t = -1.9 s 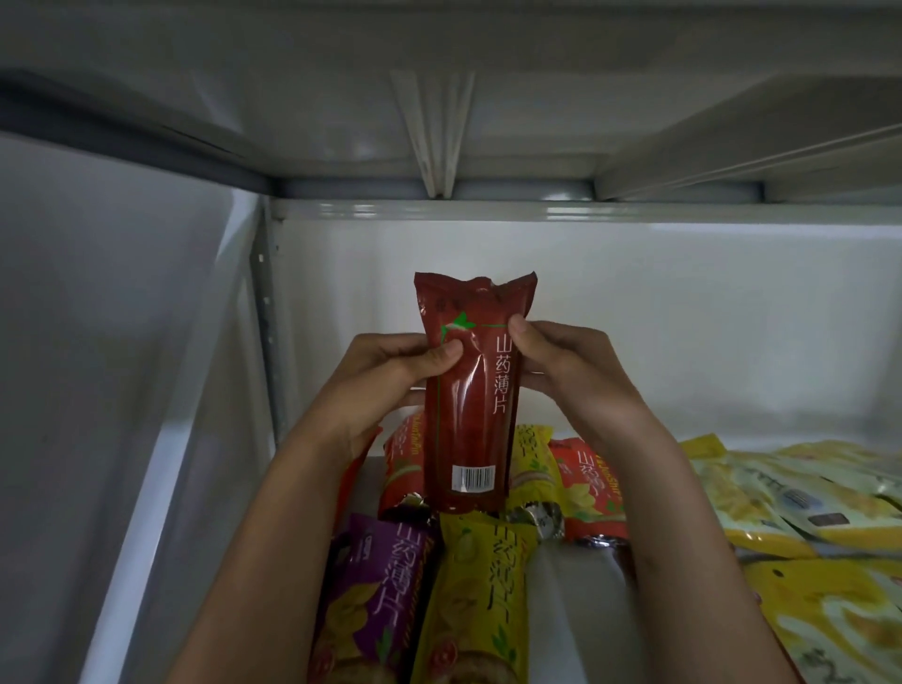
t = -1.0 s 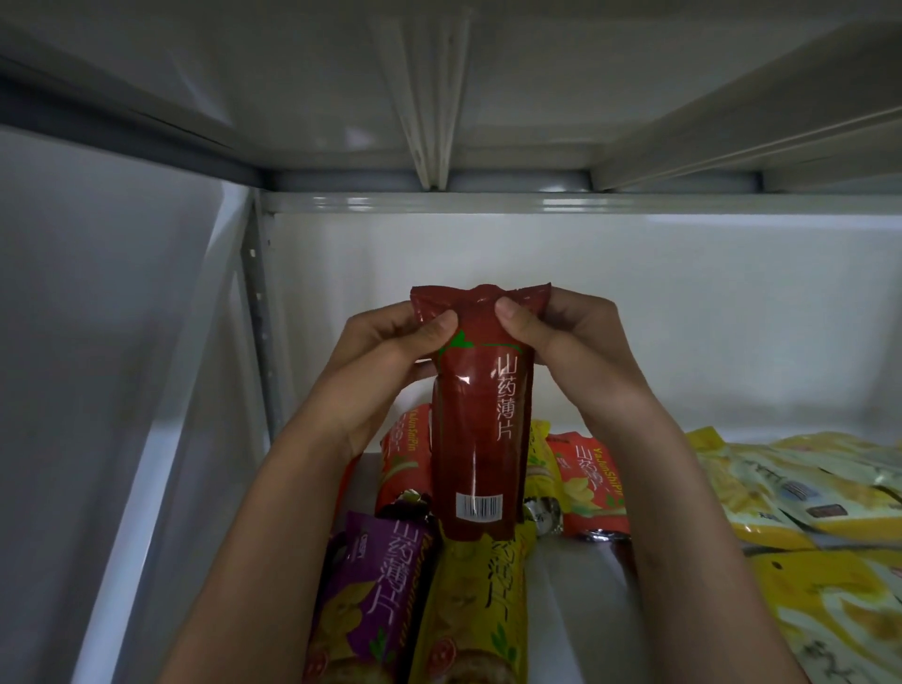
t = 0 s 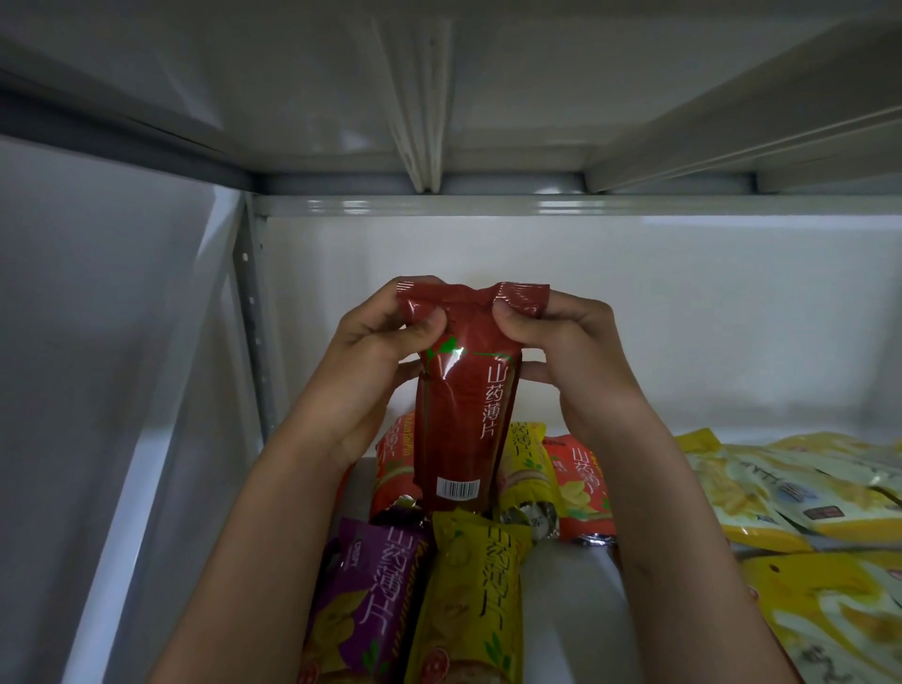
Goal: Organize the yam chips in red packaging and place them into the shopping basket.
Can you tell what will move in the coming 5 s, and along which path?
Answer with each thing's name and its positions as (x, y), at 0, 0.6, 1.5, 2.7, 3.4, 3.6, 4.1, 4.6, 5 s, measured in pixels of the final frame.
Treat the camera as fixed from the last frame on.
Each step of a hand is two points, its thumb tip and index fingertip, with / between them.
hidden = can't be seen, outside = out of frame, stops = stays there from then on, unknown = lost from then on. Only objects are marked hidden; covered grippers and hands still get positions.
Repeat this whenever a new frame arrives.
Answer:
dark red yam chips pack: (465, 399) (456, 392) (458, 354) (468, 305) (484, 294) (484, 297) (474, 289) (533, 279) (507, 296)
left hand: (439, 319)/(454, 298) (424, 289)/(447, 295) (429, 281)/(466, 313) (452, 294)/(475, 328) (469, 327)/(484, 344) (475, 384)/(479, 353) (482, 384)/(462, 339) (491, 374)/(476, 346) (496, 371)/(481, 360)
right hand: (500, 308)/(487, 297) (484, 312)/(472, 301) (495, 299)/(480, 309) (490, 328)/(479, 326) (486, 340)/(483, 334) (481, 339)/(474, 335) (487, 323)/(511, 308) (517, 314)/(547, 292) (521, 321)/(506, 338)

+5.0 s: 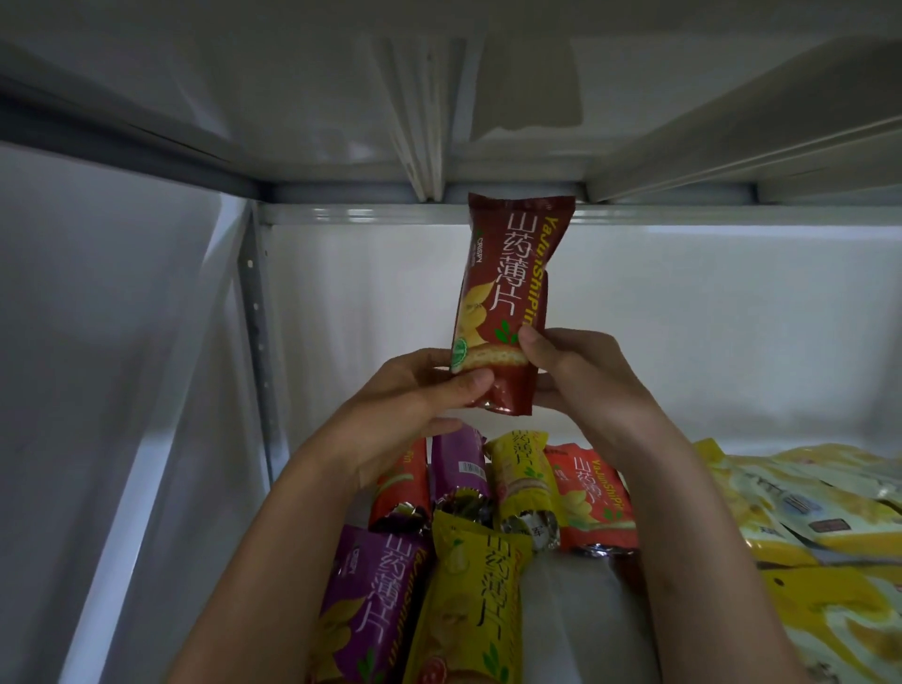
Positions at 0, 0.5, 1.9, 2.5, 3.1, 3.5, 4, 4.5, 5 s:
dark red yam chips pack: (507, 303) (508, 306) (475, 347) (451, 362) (445, 395) (448, 410) (449, 403) (457, 397) (465, 390)
left hand: (496, 378)/(482, 367) (490, 375)/(489, 368) (450, 319)/(468, 326) (416, 282)/(446, 292) (433, 292)/(453, 302) (448, 313)/(458, 311) (446, 305)/(455, 302) (447, 308)/(460, 309) (451, 319)/(468, 314)
right hand: (522, 329)/(507, 345) (509, 333)/(500, 336) (511, 310)/(495, 322) (484, 324)/(470, 321) (486, 315)/(473, 313) (484, 309)/(475, 306) (486, 307)/(471, 305) (487, 307)/(474, 308) (495, 303)/(477, 307)

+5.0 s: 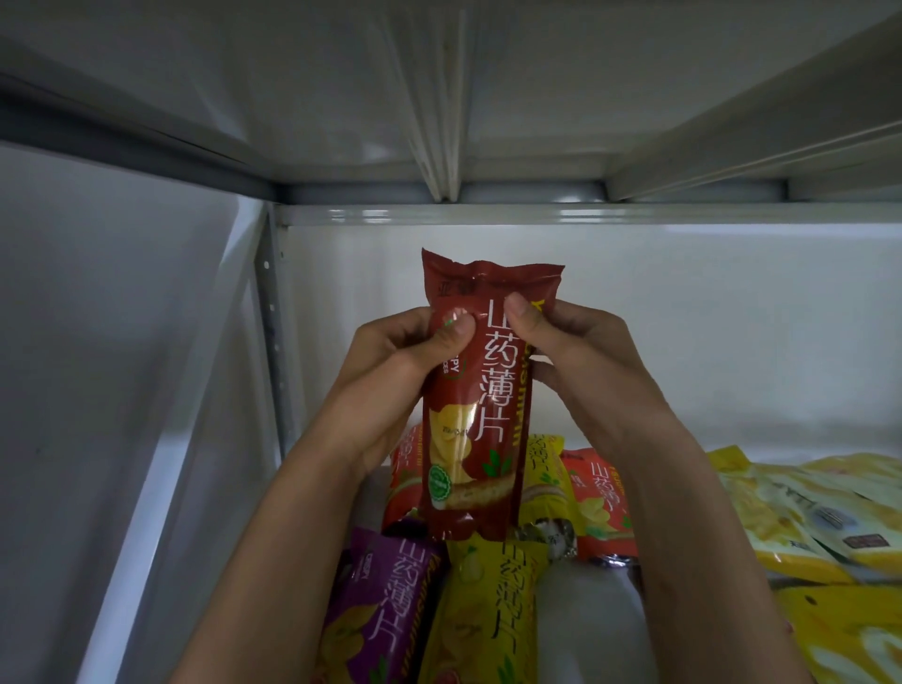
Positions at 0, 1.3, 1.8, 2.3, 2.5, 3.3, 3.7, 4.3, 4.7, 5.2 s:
dark red yam chips pack: (481, 395) (483, 341) (495, 340) (503, 337) (500, 333) (613, 586) (608, 663) (630, 670) stops
yellow yam chips pack: (485, 619) (485, 619) (485, 619) (485, 619) (485, 619) (485, 619) (485, 619) (482, 614) (506, 514) (514, 433)
left hand: (467, 322)/(484, 317) (471, 333)/(483, 323) (491, 374)/(497, 358) (501, 367)/(506, 355) (491, 358)/(497, 351) (461, 520)/(456, 536) (500, 555)/(451, 587) (511, 537)/(474, 565) (490, 487)/(495, 462) (482, 368)/(503, 375)
right hand: (512, 306)/(493, 310) (512, 316)/(494, 312) (508, 323)/(495, 324) (502, 327)/(500, 320) (513, 297)/(496, 313) (611, 529)/(648, 585) (600, 584)/(663, 645) (540, 587)/(586, 634) (535, 472)/(534, 492) (538, 351)/(550, 394)

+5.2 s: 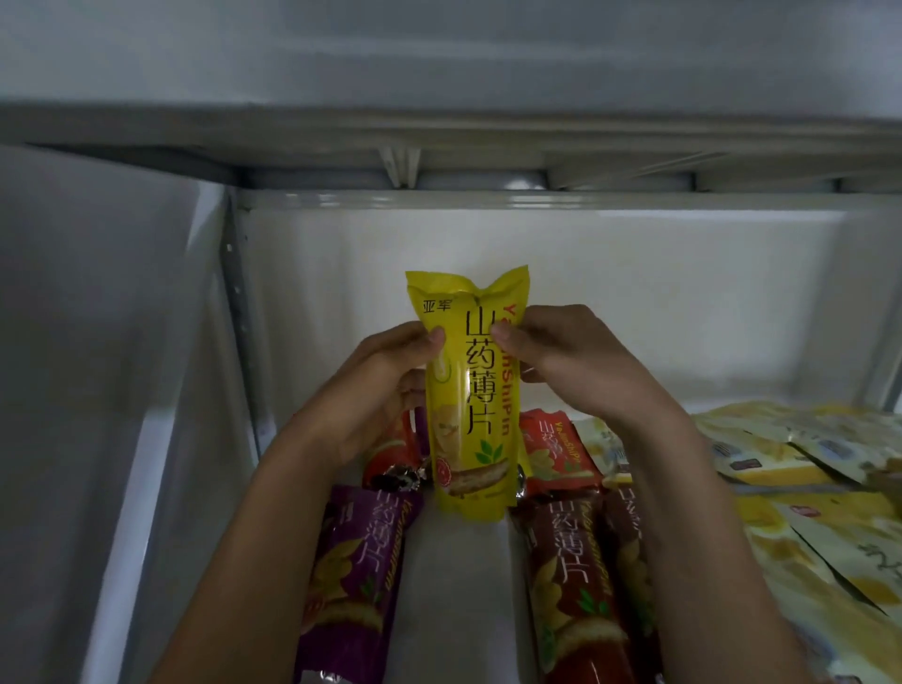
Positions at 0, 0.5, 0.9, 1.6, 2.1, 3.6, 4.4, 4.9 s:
yellow yam chips pack: (472, 392) (472, 380) (470, 376) (483, 377) (473, 367) (457, 369) (459, 343) (458, 325)
left hand: (443, 335)/(462, 342) (445, 320)/(456, 327) (446, 310)/(465, 309) (467, 326)/(488, 311) (464, 324)/(484, 309) (430, 272)/(445, 270) (436, 264)/(462, 283) (439, 267)/(458, 287)
right hand: (490, 320)/(500, 355) (504, 312)/(494, 331) (516, 300)/(494, 299) (516, 248)/(515, 282) (524, 263)/(530, 233) (485, 320)/(459, 307) (482, 302)/(469, 293) (474, 300)/(462, 299)

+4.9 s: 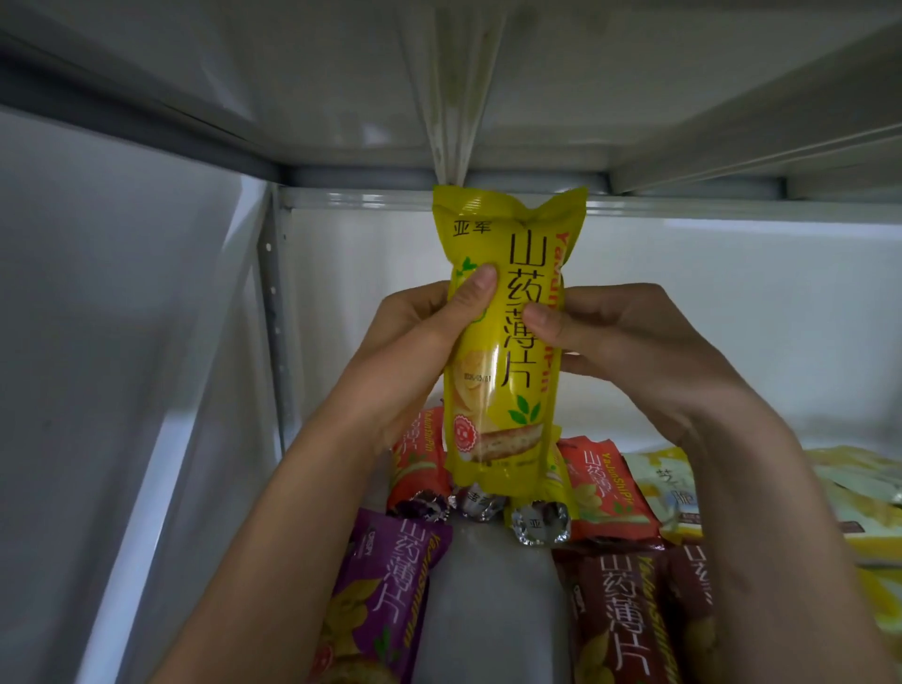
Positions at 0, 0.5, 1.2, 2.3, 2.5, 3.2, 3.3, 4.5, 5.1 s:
yellow yam chips pack: (503, 341) (497, 325) (500, 304) (501, 306) (495, 305) (530, 320) (525, 319) (510, 362) (508, 388)
left hand: (488, 273)/(508, 298) (478, 275)/(498, 291) (475, 282)/(490, 305) (499, 357)/(517, 347) (496, 362)/(510, 351) (502, 361)/(520, 361) (492, 356)/(515, 361) (480, 307)/(496, 300) (483, 301)/(510, 294)
right hand: (528, 313)/(512, 312) (514, 338)/(495, 323) (518, 365)/(497, 346) (515, 423)/(494, 361) (515, 430)/(490, 358) (545, 371)/(520, 341) (548, 367)/(518, 336) (561, 305)/(530, 295) (549, 297)/(539, 289)

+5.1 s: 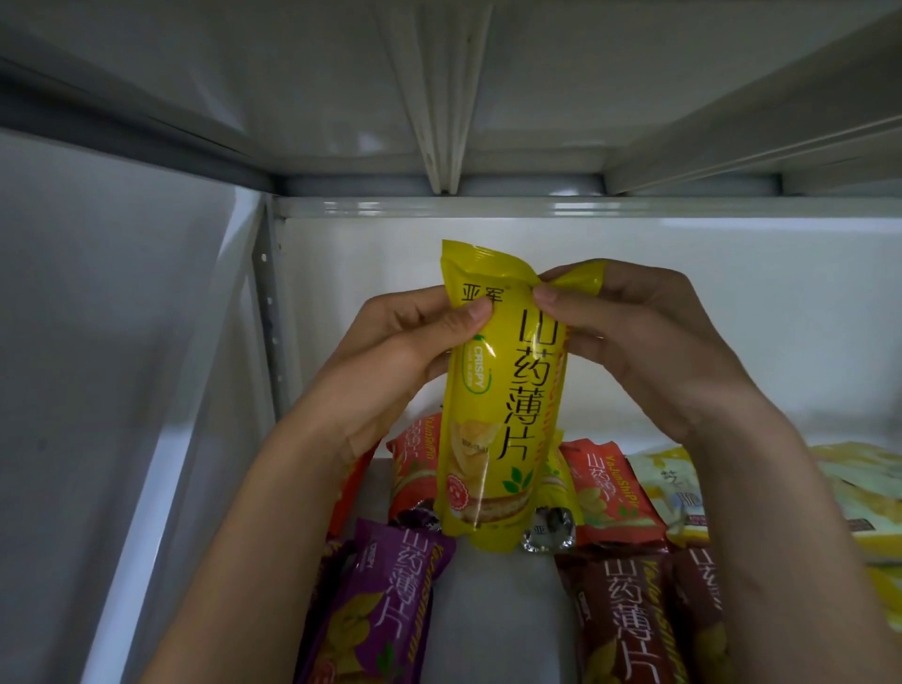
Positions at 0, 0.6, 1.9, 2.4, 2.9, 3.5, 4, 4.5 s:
yellow yam chips pack: (506, 395) (507, 400) (510, 405) (523, 413) (507, 616) outside stops
purple yam chips pack: (379, 608) (379, 608) (379, 608) (379, 608) (379, 608) (379, 608) (385, 644) (404, 575)
left hand: (479, 307)/(506, 299) (489, 308)/(505, 301) (505, 347)/(518, 334) (524, 346)/(531, 336) (471, 489)/(477, 503) (373, 529)/(356, 548) (377, 536)/(344, 575) (381, 495)/(388, 513)
right hand: (545, 301)/(535, 293) (544, 281)/(551, 310) (543, 302)/(531, 295) (563, 322)/(542, 311) (514, 490)/(521, 477) (460, 527)/(501, 549) (371, 537)/(435, 573) (416, 501)/(438, 500)

